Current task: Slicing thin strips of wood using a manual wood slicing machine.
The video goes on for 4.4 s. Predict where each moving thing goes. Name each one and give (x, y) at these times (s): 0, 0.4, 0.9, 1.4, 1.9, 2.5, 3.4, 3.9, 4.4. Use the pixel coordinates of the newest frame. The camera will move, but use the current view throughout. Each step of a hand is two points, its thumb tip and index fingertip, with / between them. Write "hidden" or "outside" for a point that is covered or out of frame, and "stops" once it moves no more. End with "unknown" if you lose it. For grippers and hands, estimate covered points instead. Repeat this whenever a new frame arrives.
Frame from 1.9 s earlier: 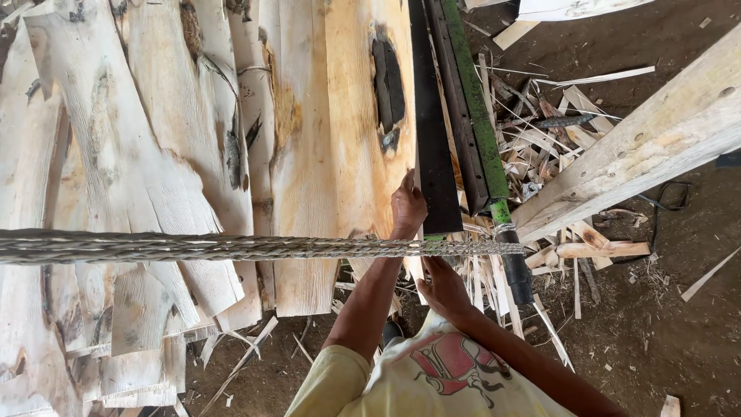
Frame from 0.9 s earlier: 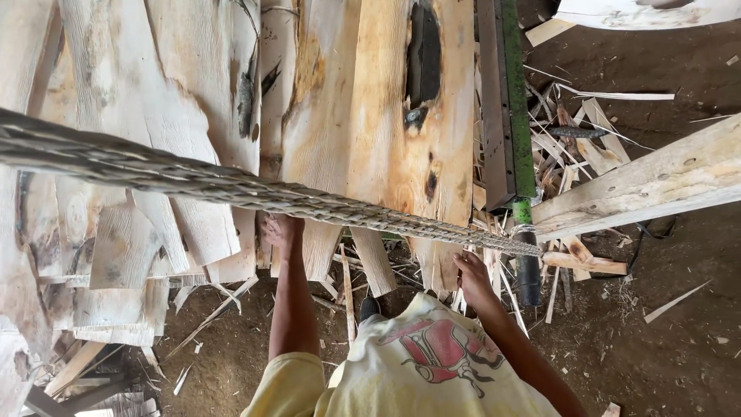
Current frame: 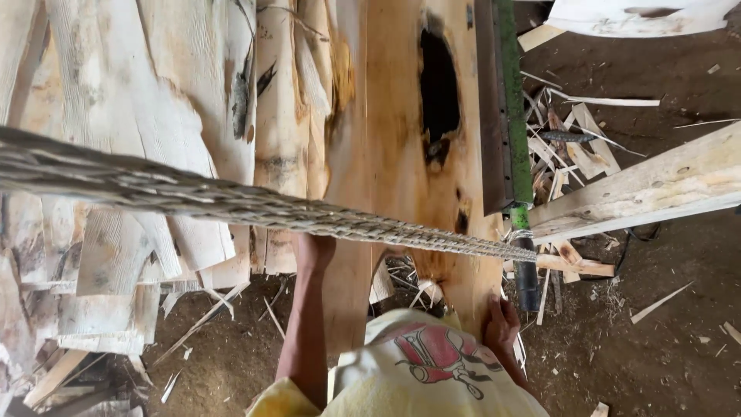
wide veneer sheet with yellow stain: (405, 162) (406, 163) (392, 151) (402, 161) (392, 179) (387, 182) (384, 176) (385, 159) (384, 172)
left hand: (305, 215)/(316, 214) (324, 225)/(332, 224) (411, 297)/(410, 297) (439, 296)/(432, 300) (430, 326)/(427, 333) (390, 294)/(390, 281) (391, 293)/(396, 290) (393, 284)/(401, 282) (397, 301)/(407, 299)
right hand: (494, 299)/(489, 305) (485, 293)/(480, 298) (468, 298)/(469, 295) (463, 293)/(461, 287) (470, 309)/(473, 301) (466, 298)/(462, 290) (454, 297)/(457, 290) (438, 293)/(432, 296) (444, 318)/(446, 308)

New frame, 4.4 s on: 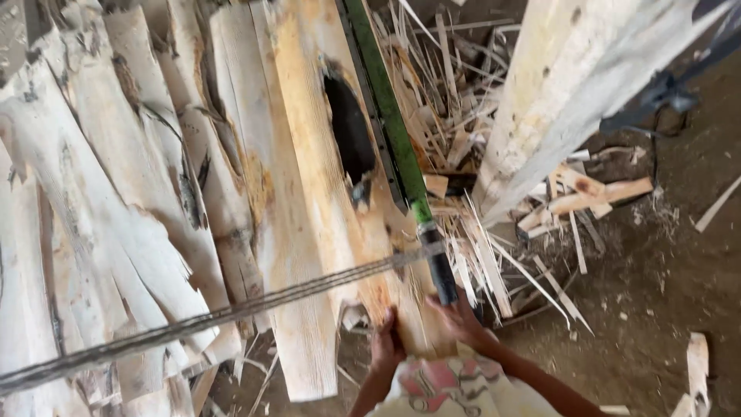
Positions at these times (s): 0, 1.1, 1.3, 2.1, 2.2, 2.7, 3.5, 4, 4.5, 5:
green cutter blade lever with black handle: (391, 133) (391, 133) (391, 133) (391, 133) (406, 136) (387, 142) (387, 157) (406, 157) (398, 162) (384, 147)
wide veneer sheet with yellow stain: (324, 197) (320, 171) (321, 172) (329, 174) (324, 180) (299, 205) (296, 207) (304, 200) (301, 198) (299, 174)
left hand: (386, 305)/(398, 299) (388, 269)/(395, 265) (388, 270)/(394, 266) (393, 273)/(402, 274) (388, 272)/(396, 274) (384, 254)/(384, 255) (381, 216)/(377, 221) (381, 212)/(376, 217) (372, 233)/(363, 233) (383, 267)/(365, 258)
right hand: (435, 305)/(435, 294) (431, 247)/(427, 241) (438, 242)/(431, 243) (454, 234)/(460, 218) (455, 231)/(459, 209) (438, 255)/(447, 215) (438, 260)/(445, 222) (440, 261)/(453, 230) (438, 249)/(442, 220) (473, 232)/(476, 228)

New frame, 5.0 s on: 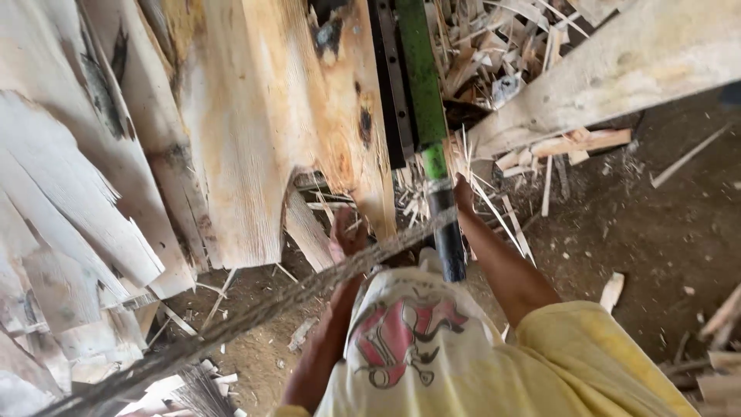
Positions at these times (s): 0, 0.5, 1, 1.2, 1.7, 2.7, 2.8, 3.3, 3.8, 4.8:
green cutter blade lever with black handle: (423, 98) (423, 98) (423, 98) (423, 98) (423, 98) (423, 98) (423, 98) (423, 98) (423, 98) (395, 88)
wide veneer sheet with yellow stain: (278, 116) (278, 116) (242, 131) (214, 158) (233, 129) (315, 114) (325, 113) (338, 128) (361, 122) (356, 111)
long narrow veneer strip: hidden hidden outside (479, 45) (206, 113) (76, 222) stops
left hand: (365, 219)/(346, 207) (362, 243)/(349, 229) (341, 217)/(330, 197) (358, 205)/(348, 165) (260, 161)/(247, 135) (277, 232)/(242, 227) (289, 235)/(254, 228) (299, 238)/(306, 242) (328, 233)/(337, 229) (335, 182)/(342, 169)
right hand: (456, 179)/(460, 175) (436, 160)/(439, 161) (478, 158)/(479, 143) (479, 174)/(485, 159) (324, 207)/(318, 187) (462, 231)/(466, 225) (478, 241)/(481, 235) (489, 247)/(491, 248) (483, 247)/(488, 246) (417, 244)/(431, 198)

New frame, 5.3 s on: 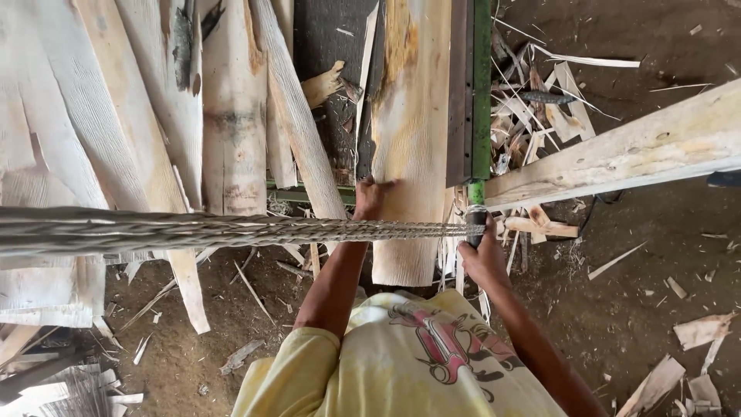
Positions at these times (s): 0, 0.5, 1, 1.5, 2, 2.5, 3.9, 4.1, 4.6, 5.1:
green cutter blade lever with black handle: (475, 110) (482, 114) (489, 113) (482, 125) (483, 123) (480, 111) stops
wide veneer sheet with yellow stain: (411, 133) (417, 119) (416, 122) (418, 117) (381, 124) (337, 112) (314, 95) stops
veneer piece with knot hole: hidden hidden hidden hidden hidden (503, 110) (509, 27) (557, 3) outside (380, 32)
left hand: (386, 173)/(395, 177) (394, 146)/(396, 149) (398, 142)/(387, 140) (400, 122)/(393, 123) (368, 125)/(361, 120) (355, 163)/(327, 137) (393, 150)/(376, 133) (397, 148)/(379, 130) (404, 112)/(372, 89) (293, 168)/(310, 147)
right hand: (462, 244)/(487, 209) (467, 243)/(494, 210) (476, 235)/(498, 201) (470, 236)/(495, 204) (473, 235)/(494, 202) (490, 219)/(496, 206) (507, 122)/(511, 129) (548, 97)/(549, 109) outside (461, 93)/(471, 93)

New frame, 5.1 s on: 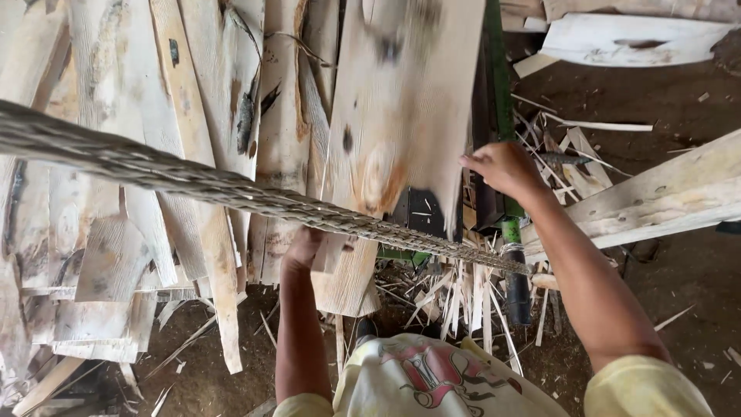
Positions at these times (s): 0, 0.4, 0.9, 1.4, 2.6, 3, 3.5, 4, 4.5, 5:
green cutter blade lever with black handle: (500, 127) (500, 127) (509, 145) (490, 143) (476, 152) (478, 148) (486, 160) (476, 172) (491, 177) (499, 197)
veneer piece with knot hole: (399, 116) (402, 151) (410, 150) (410, 154) (415, 138) (412, 139) (411, 148) (412, 152) (406, 160) (402, 195)
left hand: (323, 220)/(338, 203) (346, 234)/(350, 230) (361, 233)/(364, 230) (379, 263)/(372, 239) (386, 196)/(383, 174) (383, 206)/(382, 182) (380, 205)/(378, 179) (380, 203)/(373, 176) (372, 220)/(366, 210) (363, 273)/(353, 247)
right hand: (466, 161)/(475, 162) (544, 214)/(537, 216) (507, 262)/(500, 242) (491, 268)/(499, 240) (485, 272)/(497, 249) (484, 269)/(500, 247) (490, 270)/(505, 250) (472, 279)/(485, 261) (489, 264)/(499, 246) (453, 259)/(449, 262)

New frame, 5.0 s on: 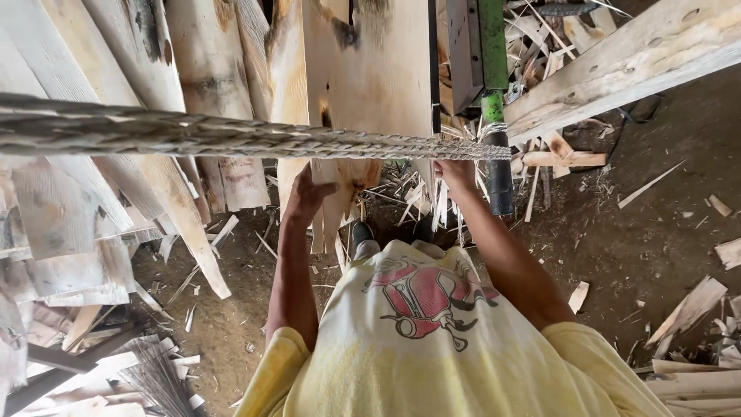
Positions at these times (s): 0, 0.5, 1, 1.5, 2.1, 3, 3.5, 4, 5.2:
green cutter blade lever with black handle: (487, 75) (487, 75) (487, 75) (485, 13) (491, 3) (481, 15) (495, 24) (466, 44) (465, 84)
veneer piece with knot hole: (370, 87) (369, 97) (374, 85) (386, 60) (391, 25) (396, 24) (408, 39) (390, 62) (387, 35)
left hand: (337, 186)/(323, 158) (336, 196)/(330, 184) (337, 213)/(332, 183) (347, 220)/(353, 211) (346, 156)/(355, 155) (365, 159)/(358, 135) (362, 166)/(370, 160) (368, 165)/(365, 143) (400, 149)/(374, 111)
right hand: (439, 156)/(434, 160) (440, 154)/(440, 152) (459, 156)/(450, 154) (471, 177)/(485, 143) (460, 180)/(490, 137) (448, 195)/(486, 150) (477, 187)/(487, 173) (465, 197)/(475, 175) (452, 133)/(455, 121)

